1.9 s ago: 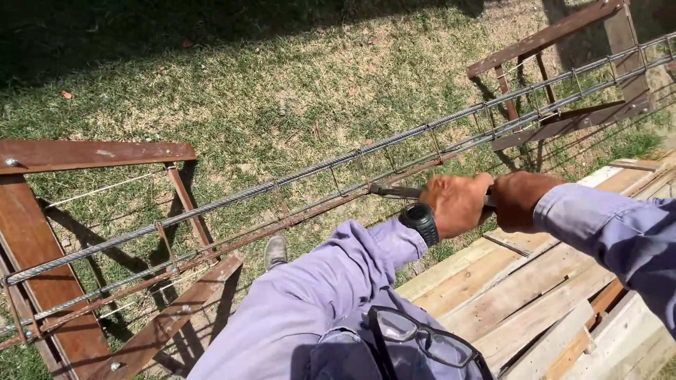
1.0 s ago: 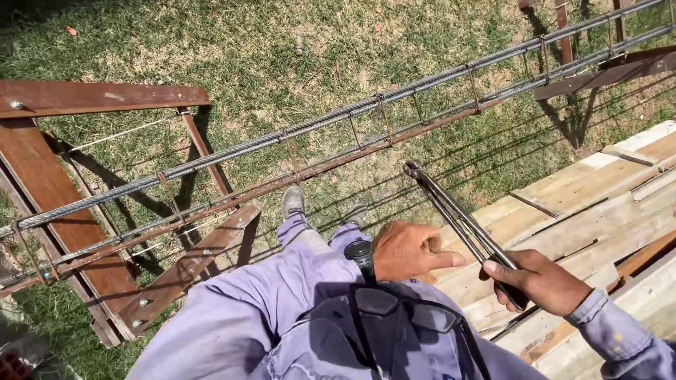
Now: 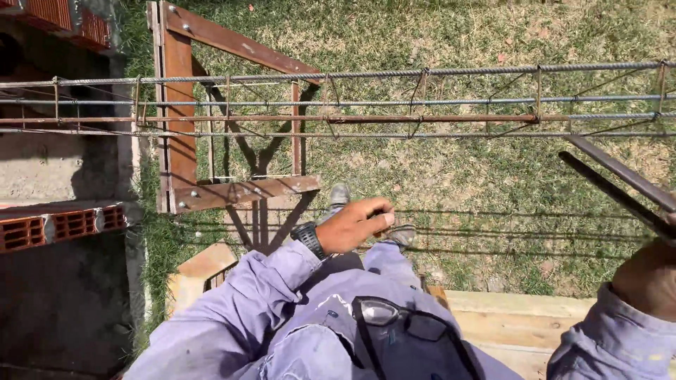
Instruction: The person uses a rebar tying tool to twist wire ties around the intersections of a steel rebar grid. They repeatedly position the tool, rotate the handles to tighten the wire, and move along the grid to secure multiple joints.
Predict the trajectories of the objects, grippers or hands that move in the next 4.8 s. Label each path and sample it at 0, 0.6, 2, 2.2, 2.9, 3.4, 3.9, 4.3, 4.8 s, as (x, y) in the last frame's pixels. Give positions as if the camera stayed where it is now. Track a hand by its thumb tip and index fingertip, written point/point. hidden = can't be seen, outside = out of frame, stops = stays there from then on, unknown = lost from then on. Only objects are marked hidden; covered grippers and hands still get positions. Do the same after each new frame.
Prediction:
long steel tying pincers: (547, 182) (446, 149) (504, 146) (493, 154) (495, 138) (381, 128) (388, 159) (373, 154) (362, 103)
thin looped tie wire: hidden hidden (356, 210) (333, 190) hidden hidden (328, 119) (329, 122) (327, 113)
left hand: (394, 217)/(389, 223) (365, 186)/(367, 199) (343, 217)/(346, 204) (319, 187)/(348, 179) (327, 207)/(328, 217) (316, 172)/(326, 169) (322, 129)/(327, 110) (334, 124)/(333, 115) (317, 126)/(329, 121)

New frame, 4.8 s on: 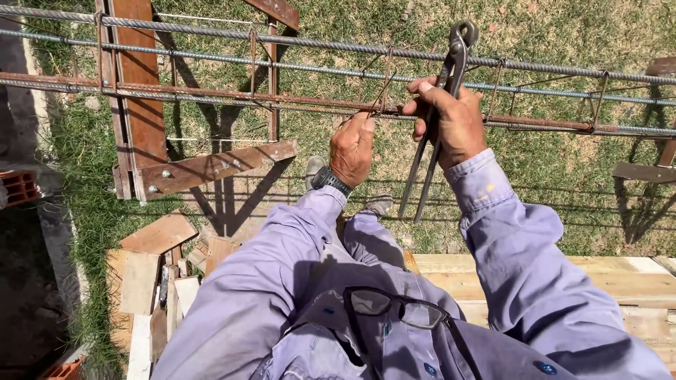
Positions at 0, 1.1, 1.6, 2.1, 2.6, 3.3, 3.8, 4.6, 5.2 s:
long steel tying pincers: (441, 111) (437, 100) (417, 144) (408, 128) (429, 133) (426, 124) (424, 117) (417, 126) (389, 103)
thin looped tie wire: (374, 106) (381, 108) (379, 118) (379, 121) (379, 118) (376, 109) (380, 104) (375, 116) (327, 218)
left hand: (364, 122)/(370, 113) (388, 116)/(383, 87) (380, 118)/(378, 116) (385, 123)/(377, 117) (385, 118)/(373, 118) (383, 108)/(381, 99) (379, 101)/(394, 90) (360, 136)/(364, 119) (371, 141)/(362, 125)
right hand: (423, 87)/(414, 86) (417, 65)/(411, 81) (391, 140)/(395, 141) (383, 132)/(391, 131) (403, 139)/(411, 126) (392, 124)/(396, 106) (412, 86)/(400, 91) (387, 114)/(387, 104) (367, 114)/(376, 104)

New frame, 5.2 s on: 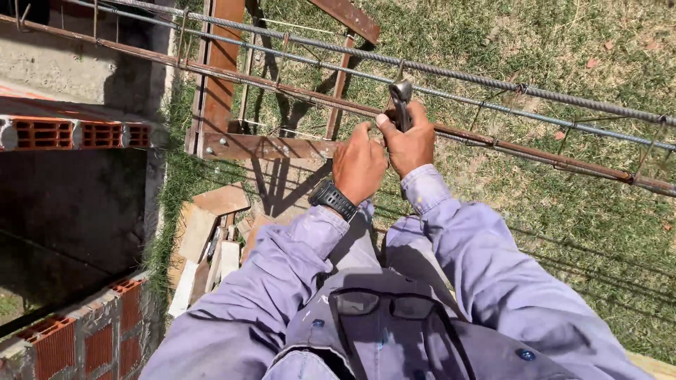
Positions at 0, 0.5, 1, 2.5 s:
long steel tying pincers: (402, 111) (401, 105) (403, 115) (366, 194)
thin looped tie wire: (313, 198) (258, 263) (326, 249) (301, 227)
left hand: (370, 139)/(368, 125) (384, 122)/(369, 130) (369, 135)/(380, 124) (362, 137)/(371, 129)
right hand: (378, 117)/(391, 110) (382, 117)/(390, 113) (378, 112)/(389, 109) (358, 207)/(361, 189)

